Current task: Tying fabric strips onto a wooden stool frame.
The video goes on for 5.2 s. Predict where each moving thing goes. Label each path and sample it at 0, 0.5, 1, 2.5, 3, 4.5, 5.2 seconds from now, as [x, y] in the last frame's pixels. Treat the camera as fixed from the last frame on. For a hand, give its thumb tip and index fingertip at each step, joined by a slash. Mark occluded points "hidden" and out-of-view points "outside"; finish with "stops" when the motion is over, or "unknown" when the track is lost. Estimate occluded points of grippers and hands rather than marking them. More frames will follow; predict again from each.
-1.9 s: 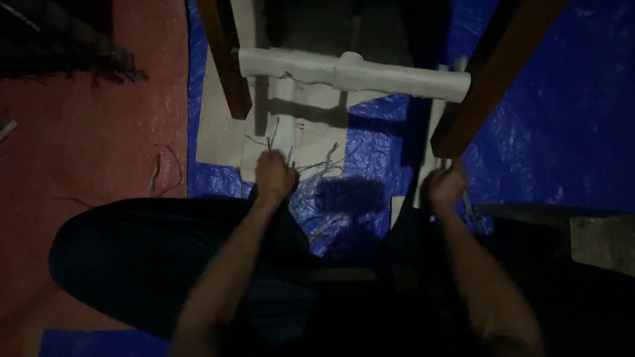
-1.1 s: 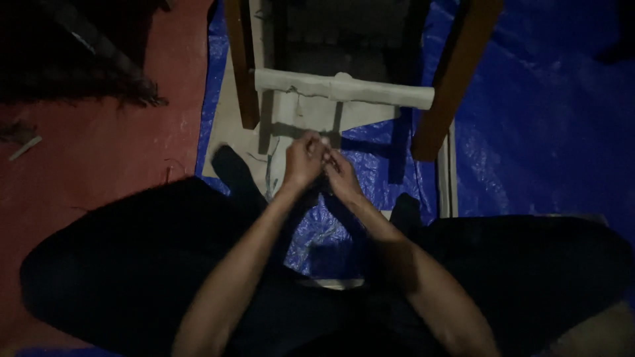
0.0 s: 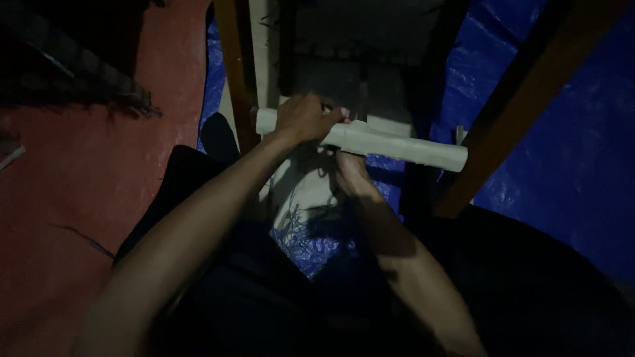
dark grey fabric strip: [342, 124] [337, 153] [335, 140] [342, 140] [339, 136] [334, 133] [333, 132]
left hand: [342, 116]/[330, 114] [347, 98]/[334, 91] [327, 140]/[321, 137] [339, 118]/[330, 118] [330, 149]/[326, 155] [322, 158]/[323, 158] [328, 143]/[324, 134]
right hand: [332, 138]/[328, 134] [329, 171]/[317, 174] [343, 134]/[343, 147] [340, 159]/[333, 164] [329, 174]/[329, 163] [336, 125]/[335, 123] [335, 135]/[338, 136]

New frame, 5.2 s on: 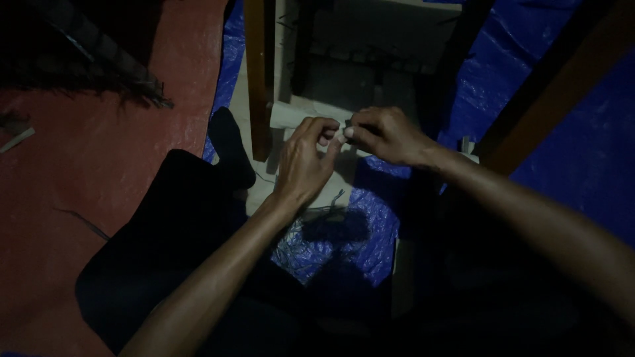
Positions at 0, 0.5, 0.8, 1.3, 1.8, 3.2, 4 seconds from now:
left hand: [340, 141]/[337, 131] [352, 140]/[344, 135] [347, 147]/[342, 147] [337, 161]/[333, 165] [344, 134]/[338, 135] [345, 135]/[345, 126] [343, 123]/[341, 131]
right hand: [348, 133]/[351, 134] [352, 118]/[357, 130] [361, 120]/[359, 118] [358, 105]/[365, 110] [351, 120]/[353, 116] [352, 113]/[353, 125] [366, 122]/[360, 117]

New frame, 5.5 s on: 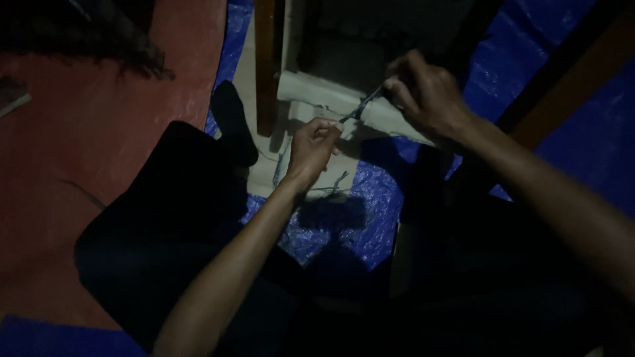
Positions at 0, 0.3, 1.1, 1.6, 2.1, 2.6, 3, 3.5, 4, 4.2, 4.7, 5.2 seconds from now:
dark grey fabric strip: hidden hidden [317, 176] [335, 114] [313, 97] [299, 62] [440, 21] [357, 72] [338, 105] [332, 108] [316, 106] [332, 127]
left hand: [339, 127]/[338, 127] [311, 163]/[308, 163] [319, 174]/[313, 173] [320, 126]/[327, 119] [301, 82]/[306, 77] [267, 73]/[268, 65] [308, 169]/[307, 164] [322, 112]/[315, 96] [331, 115]/[336, 120] [323, 118]/[329, 126] [314, 109]/[311, 116] [330, 107]/[323, 113]
right hand: [389, 85]/[394, 66] [392, 79]/[399, 53] [396, 62]/[400, 56] [379, 74]/[365, 81] [317, 150]/[306, 146] [353, 93]/[340, 114] [445, 17]/[433, 36] [379, 60]/[377, 58] [358, 76]/[368, 68] [351, 71]/[368, 66] [322, 99]/[320, 104] [334, 148]/[327, 151]

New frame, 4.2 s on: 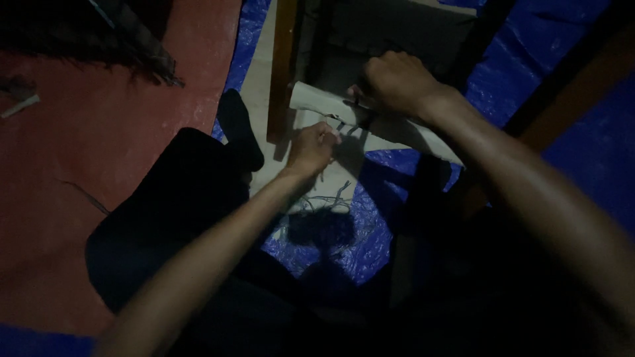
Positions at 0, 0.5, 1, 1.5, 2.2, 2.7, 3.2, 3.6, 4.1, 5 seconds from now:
dark grey fabric strip: [342, 124] [329, 121] [343, 142] [364, 118] [352, 132] [350, 130] [353, 113] stops
left hand: [333, 133]/[338, 141] [326, 125]/[322, 131] [342, 123]/[335, 129] [330, 145]/[328, 146] [359, 102]/[354, 100] [362, 112]/[346, 111] [366, 97]/[353, 97] [365, 99]/[346, 96] [358, 105]/[342, 96] [362, 101]/[354, 88]
right hand: [363, 90]/[378, 87] [336, 115]/[334, 120] [344, 162]/[336, 165] [387, 137]/[379, 141] [342, 149]/[338, 149] [348, 145]/[345, 136] [330, 198]/[330, 192] [379, 104]/[373, 96] [364, 100]/[365, 101] [358, 101]/[356, 111]

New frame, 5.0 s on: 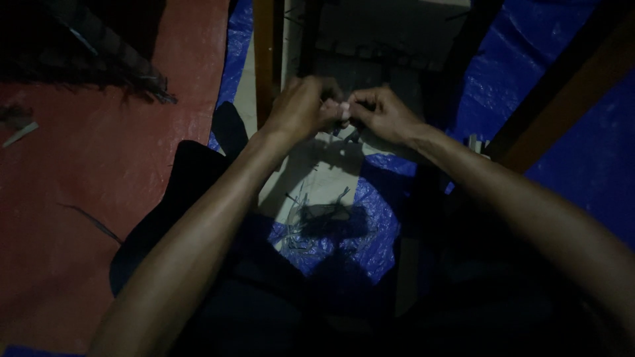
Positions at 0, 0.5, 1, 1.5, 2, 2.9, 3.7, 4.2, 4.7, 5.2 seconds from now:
left hand: [346, 108]/[337, 94] [332, 116]/[331, 99] [337, 119]/[331, 98] [331, 109]/[340, 98] [332, 116]/[330, 113] [322, 135]/[321, 133] [323, 135]/[322, 130] [333, 108]/[325, 98] [333, 107]/[326, 95] [325, 111]/[319, 118]
right hand: [343, 106]/[342, 117] [346, 105]/[345, 117] [344, 116]/[351, 116] [363, 113]/[355, 106] [365, 110]/[363, 97] [356, 106]/[370, 101] [345, 102]/[351, 100] [338, 108]/[337, 108] [336, 109]/[340, 115] [340, 107]/[343, 116]

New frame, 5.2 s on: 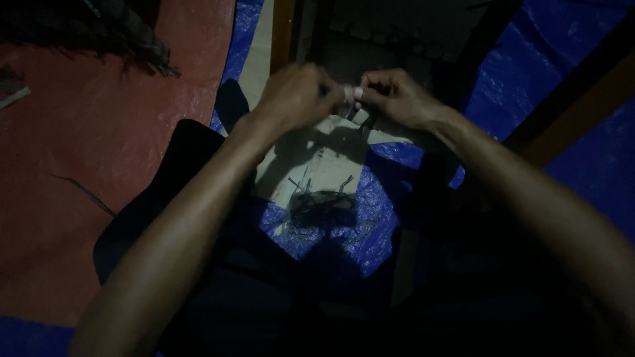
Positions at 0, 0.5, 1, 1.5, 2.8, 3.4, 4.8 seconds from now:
left hand: [342, 97]/[333, 104] [351, 103]/[351, 81] [352, 102]/[350, 79] [353, 102]/[348, 74] [349, 96]/[350, 88] [343, 91]/[343, 87] [309, 203]/[301, 196]
right hand: [356, 94]/[358, 103] [360, 99]/[362, 100] [359, 106]/[363, 104] [364, 102]/[366, 90] [365, 102]/[371, 92] [369, 107]/[369, 99] [440, 104]/[444, 97]

